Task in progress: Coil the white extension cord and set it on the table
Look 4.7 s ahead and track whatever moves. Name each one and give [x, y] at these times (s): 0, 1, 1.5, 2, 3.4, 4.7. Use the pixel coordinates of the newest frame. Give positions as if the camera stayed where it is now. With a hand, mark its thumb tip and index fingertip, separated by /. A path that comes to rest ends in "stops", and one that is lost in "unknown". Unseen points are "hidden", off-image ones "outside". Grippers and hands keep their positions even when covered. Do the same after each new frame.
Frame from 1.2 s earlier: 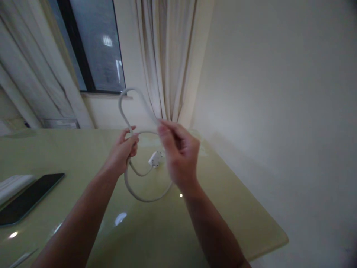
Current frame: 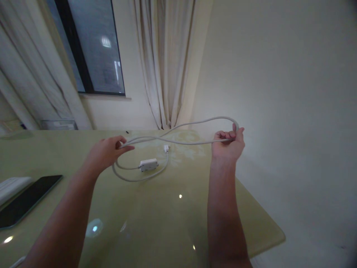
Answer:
white extension cord: [165, 141] [159, 138] [159, 139] [162, 145] [141, 153] [136, 154]
left hand: [133, 147]/[126, 149] [83, 116]/[96, 125] [102, 129]/[100, 134] [139, 148]/[138, 143] [138, 134]/[135, 144] [129, 151]/[125, 160]
right hand: [244, 125]/[237, 124] [233, 122]/[234, 120] [231, 121]/[229, 117] [233, 121]/[226, 117] [170, 126]/[167, 125] [158, 138]/[151, 142]

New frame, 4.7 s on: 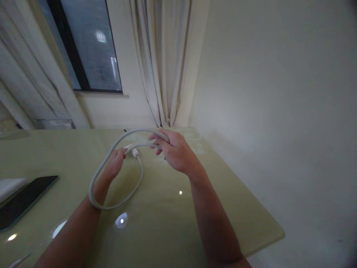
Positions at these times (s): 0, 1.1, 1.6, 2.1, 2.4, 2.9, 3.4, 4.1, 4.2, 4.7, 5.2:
white extension cord: [133, 153] [148, 145] [151, 154] [150, 148] [147, 154] [146, 155] [147, 151] [146, 152] [146, 153] [149, 157] [149, 154]
left hand: [127, 150]/[123, 159] [126, 166]/[125, 173] [144, 183]/[141, 178] [131, 167]/[131, 171] [139, 174]/[134, 173] [135, 177]/[135, 178] [127, 166]/[126, 169] [138, 165]/[137, 168] [137, 167]/[139, 167] [136, 191]/[140, 167] [141, 170]/[144, 169]
right hand: [154, 137]/[147, 141] [179, 122]/[178, 122] [180, 123]/[179, 122] [176, 120]/[176, 123] [168, 127]/[169, 125] [168, 127]/[169, 126] [166, 128]/[166, 127] [164, 128]/[164, 127] [163, 129]/[164, 128] [165, 127]/[165, 127] [167, 126]/[168, 124]

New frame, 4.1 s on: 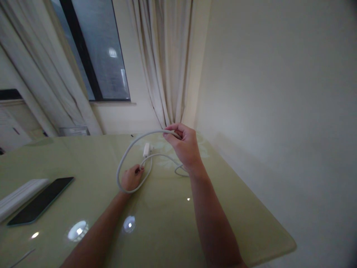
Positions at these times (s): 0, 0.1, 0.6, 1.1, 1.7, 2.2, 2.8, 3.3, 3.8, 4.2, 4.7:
white extension cord: [150, 156] [150, 157] [152, 161] [152, 158] [152, 158] [151, 152] [151, 153] [140, 156] [143, 157] [151, 155] [149, 155]
left hand: [143, 169]/[142, 171] [142, 171]/[144, 171] [141, 194]/[145, 171] [145, 173]/[149, 173] [146, 173]/[148, 174] [138, 165]/[143, 171] [139, 136]/[131, 150] [122, 127]/[122, 133] [135, 132]/[143, 134] [150, 134]/[156, 135] [155, 137]/[155, 142]
right hand: [163, 134]/[164, 133] [163, 134]/[163, 133] [164, 133]/[165, 132] [166, 131]/[167, 130] [165, 132]/[165, 131] [170, 130]/[171, 129] [174, 135]/[176, 124] [128, 191]/[134, 172] [133, 166]/[143, 175] [148, 143]/[150, 151] [151, 140]/[151, 137]

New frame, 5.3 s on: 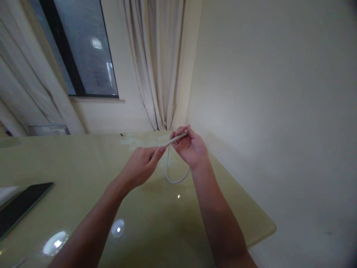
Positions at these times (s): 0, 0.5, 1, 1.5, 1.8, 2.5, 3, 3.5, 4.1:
white extension cord: [172, 145] [175, 144] [166, 157] [140, 158] [132, 154] [148, 152] [137, 152] [132, 154] [124, 160]
left hand: [165, 147]/[152, 163] [126, 143]/[122, 158] [145, 156]/[143, 163] [125, 121]/[136, 134] [48, 119]/[59, 140] [116, 129]/[133, 133] [119, 133]/[134, 131] [108, 127]/[134, 122] [80, 129]/[86, 130]
right hand: [183, 126]/[185, 130] [210, 121]/[208, 127] [175, 125]/[170, 130] [129, 173]/[133, 179] [147, 161]/[149, 167] [163, 128]/[161, 145] [142, 145]/[147, 158] [136, 153]/[143, 166] [132, 163]/[142, 177]

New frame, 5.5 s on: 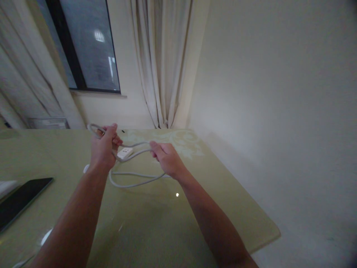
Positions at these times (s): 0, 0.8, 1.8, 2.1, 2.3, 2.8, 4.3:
white extension cord: [131, 156] [160, 156] [138, 160] [133, 153] [134, 156] [156, 149] [143, 150]
left hand: [118, 127]/[114, 133] [169, 147]/[188, 160] [126, 136]/[129, 141] [126, 135]/[126, 143] [130, 135]/[129, 142] [155, 137]/[158, 142] [159, 134]/[157, 134]
right hand: [149, 141]/[153, 159] [204, 123]/[195, 133] [165, 133]/[161, 138] [145, 147]/[151, 155] [137, 157]/[144, 160] [157, 134]/[160, 147] [176, 124]/[159, 136]

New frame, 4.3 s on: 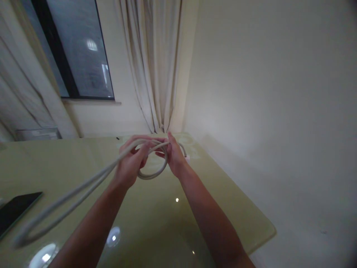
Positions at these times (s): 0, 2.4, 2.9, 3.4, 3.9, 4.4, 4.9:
white extension cord: [137, 156] [158, 162] [154, 168] [132, 166] [120, 157] [132, 159] [144, 166]
left hand: [152, 140]/[151, 140] [155, 139]/[161, 147] [149, 143]/[155, 153] [126, 133]/[131, 149] [103, 127]/[115, 136] [124, 128]/[132, 137] [118, 134]/[130, 141]
right hand: [170, 129]/[154, 141] [172, 133]/[178, 150] unknown

